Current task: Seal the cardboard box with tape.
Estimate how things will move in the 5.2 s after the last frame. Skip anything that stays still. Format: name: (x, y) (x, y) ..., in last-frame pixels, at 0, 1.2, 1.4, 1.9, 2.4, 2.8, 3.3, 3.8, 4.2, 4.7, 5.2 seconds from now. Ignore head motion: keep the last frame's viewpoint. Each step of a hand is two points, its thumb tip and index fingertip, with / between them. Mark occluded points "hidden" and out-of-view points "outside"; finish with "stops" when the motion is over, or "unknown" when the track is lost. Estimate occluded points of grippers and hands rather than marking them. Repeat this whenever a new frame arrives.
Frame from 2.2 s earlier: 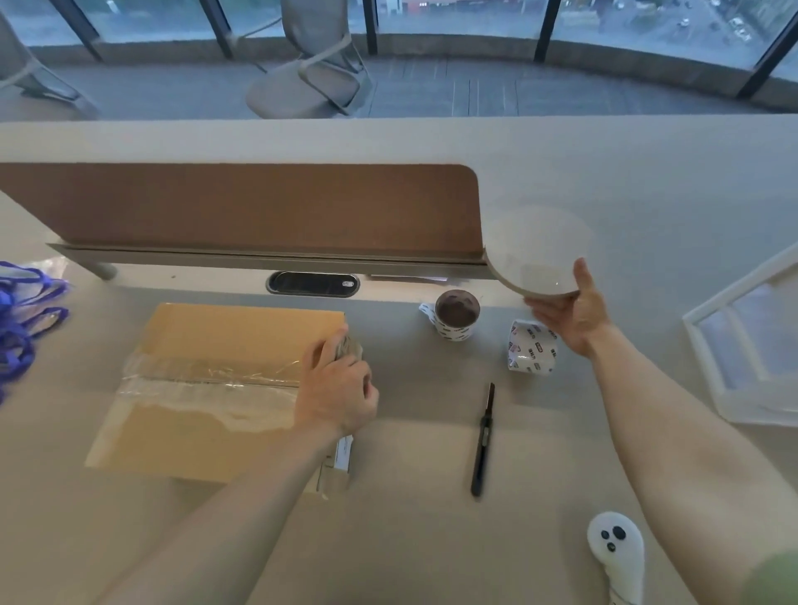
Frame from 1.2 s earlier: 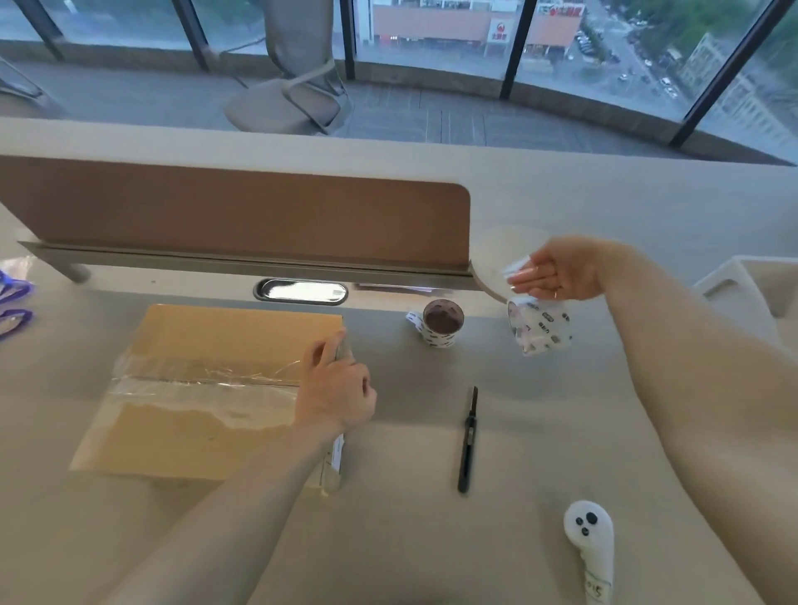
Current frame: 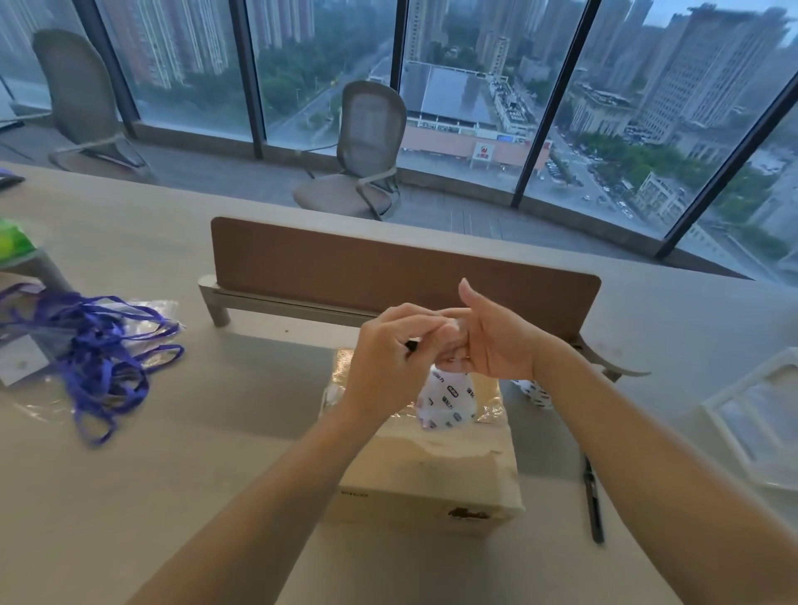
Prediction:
clear tape roll with white printed core: (446, 397) (408, 376) (414, 375) (397, 401) (393, 399) (388, 400) (377, 403) (376, 407) (377, 407) (373, 404) (386, 395)
left hand: (449, 322)/(452, 322) (352, 257)/(361, 275) (329, 310)/(327, 321) (313, 377)/(319, 393) (305, 377)/(319, 402) (302, 382)/(318, 401) (295, 392)/(311, 405) (300, 405)/(318, 413) (323, 407)/(330, 419) (333, 390)/(341, 373) (379, 420)/(358, 374)
right hand: (458, 282)/(417, 327) (439, 324)/(416, 353) (401, 363)/(413, 331) (394, 426)/(371, 388) (388, 415)/(363, 389) (390, 410)/(364, 392) (371, 408)/(351, 394) (364, 406)/(347, 393) (362, 406)/(345, 388) (363, 405)/(338, 369) (395, 408)/(377, 354)

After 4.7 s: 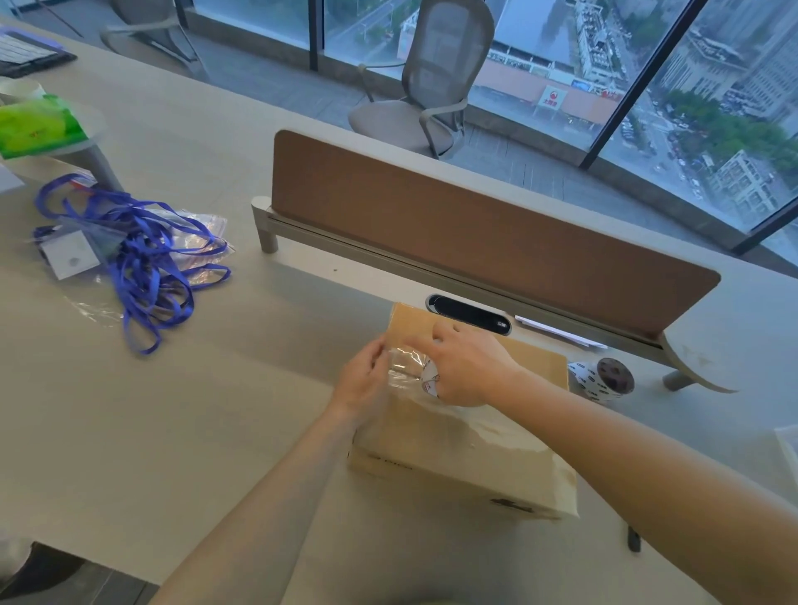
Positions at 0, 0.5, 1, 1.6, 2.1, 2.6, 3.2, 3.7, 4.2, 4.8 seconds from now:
clear tape roll with white printed core: (433, 374) (448, 367) (512, 391) (521, 393) (591, 412) (624, 438) (608, 435) (588, 438) (576, 437) (589, 437)
left hand: (389, 351)/(399, 333) (436, 392)/(417, 337) (432, 390)/(418, 337) (460, 391)/(424, 336) (467, 390)/(422, 333) (480, 400)/(424, 336) (474, 407)/(439, 340) (471, 405)/(428, 339) (485, 402)/(443, 340) (499, 364)/(478, 335)
right hand: (423, 375)/(401, 330) (457, 384)/(444, 321) (517, 396)/(495, 328) (529, 414)/(525, 358) (587, 424)/(579, 361) (625, 465)/(610, 417) (615, 470)/(596, 422) (592, 455)/(589, 400) (584, 458)/(597, 400) (525, 374)/(540, 348)

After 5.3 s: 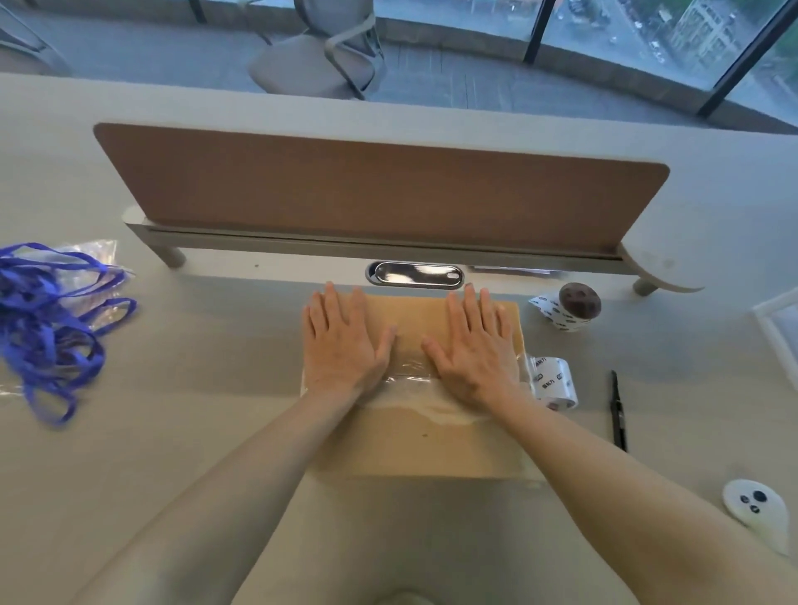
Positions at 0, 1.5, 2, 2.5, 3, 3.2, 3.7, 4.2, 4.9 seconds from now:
clear tape roll with white printed core: (552, 383) (550, 384) (572, 385) (571, 385) (574, 387) (576, 386) (557, 388) (549, 389) (565, 382)
black utility knife: (617, 414) (617, 414) (617, 414) (617, 414) (617, 414) (617, 414) (617, 414) (628, 434) (664, 432)
left hand: (388, 326)/(352, 294) (487, 327)/(463, 315) (529, 344)/(494, 306) (539, 358)/(494, 304) (531, 356)/(494, 302) (542, 373)/(496, 302) (551, 374)/(501, 304) (561, 411)/(541, 373) (619, 391)/(564, 379)
right hand: (428, 337)/(456, 293) (560, 404)/(547, 348) (583, 406)/(568, 358) (598, 403)/(580, 374) (591, 394)/(576, 359) (586, 400)/(591, 352) (605, 430)/(622, 398) (609, 455)/(616, 461) (659, 468)/(658, 475)

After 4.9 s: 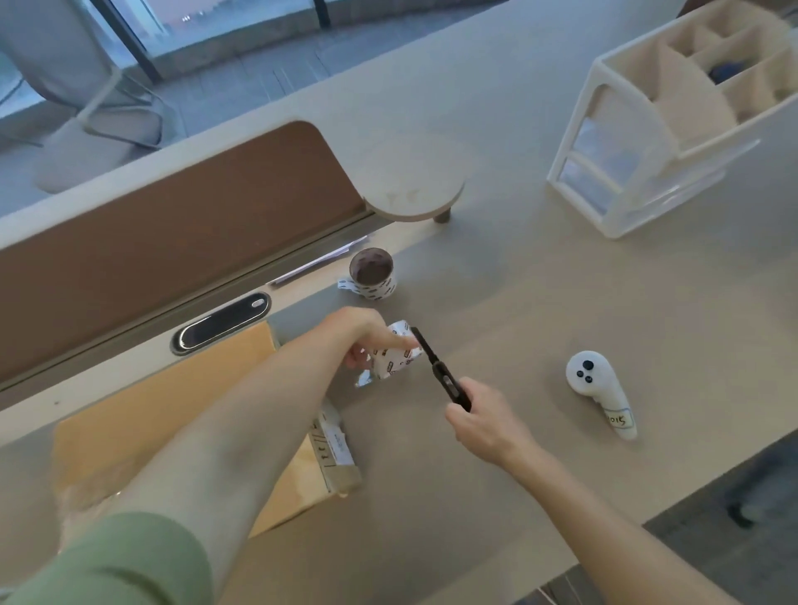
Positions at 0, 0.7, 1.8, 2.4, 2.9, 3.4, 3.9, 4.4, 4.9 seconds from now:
clear tape roll with white printed core: (394, 351) (396, 354) (398, 352) (259, 312) (160, 389) (116, 421) (83, 416) (5, 444) (146, 414)
black utility knife: (443, 372) (380, 375) (364, 409) hidden hidden hidden hidden hidden (437, 423)
left hand: (418, 342)/(373, 356) (403, 331)/(376, 349) (409, 324)/(380, 343) (236, 293)/(223, 329) (110, 386)/(113, 420) (40, 442)/(52, 473) outside/(17, 477) outside (51, 480)/(65, 496)
right hand: (457, 407)/(464, 411) (397, 398)/(400, 407) (401, 439)/(386, 431) (329, 342)/(328, 382) (322, 361)/(325, 381) (301, 367)/(320, 381) (261, 364)/(298, 377) (252, 383)/(280, 400) (142, 491)/(29, 374)

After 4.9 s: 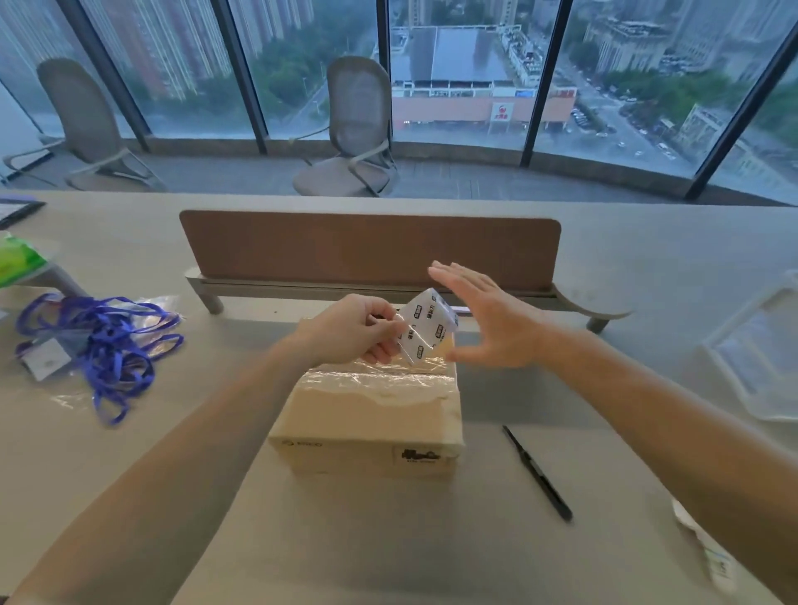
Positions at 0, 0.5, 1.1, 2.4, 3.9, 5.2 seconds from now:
taped cardboard box: (372, 404) (372, 404) (372, 404) (372, 404) (372, 404) (375, 388)
clear tape roll with white printed core: (425, 326) (579, 359) (657, 337) (624, 338) (603, 351) (593, 355)
left hand: (404, 324)/(400, 335) (536, 365)/(567, 325) (620, 304)/(615, 300) (598, 302)/(616, 303) (594, 337)/(615, 299) (323, 360)/(310, 378)
right hand: (440, 353)/(430, 271) (587, 383)/(575, 331) (642, 367)/(666, 333) (608, 354)/(632, 346) (586, 359)/(608, 360) (436, 346)/(443, 381)

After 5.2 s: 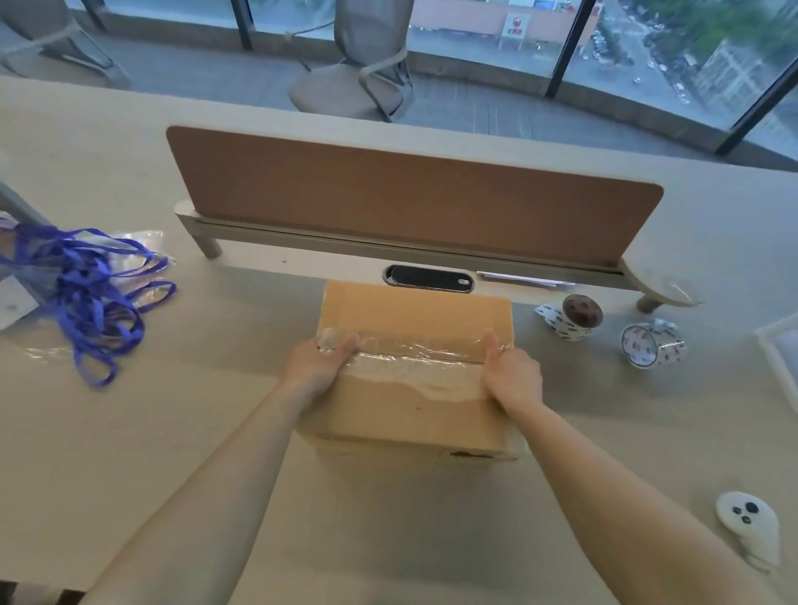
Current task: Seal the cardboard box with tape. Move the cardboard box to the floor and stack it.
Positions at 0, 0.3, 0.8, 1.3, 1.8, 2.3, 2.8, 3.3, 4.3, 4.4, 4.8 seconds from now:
taped cardboard box: (411, 369) (421, 366) (458, 369) (403, 361) (479, 481) hidden hidden hidden hidden hidden hidden
left hand: (357, 338)/(336, 354) (352, 332)/(330, 357) (357, 339)/(332, 336) (362, 329)/(342, 337) (454, 390)/(418, 373) outside unknown
right hand: (493, 331)/(493, 368) (498, 332)/(501, 364) (494, 327)/(502, 349) (491, 324)/(512, 357) (661, 484)/(638, 536) unknown

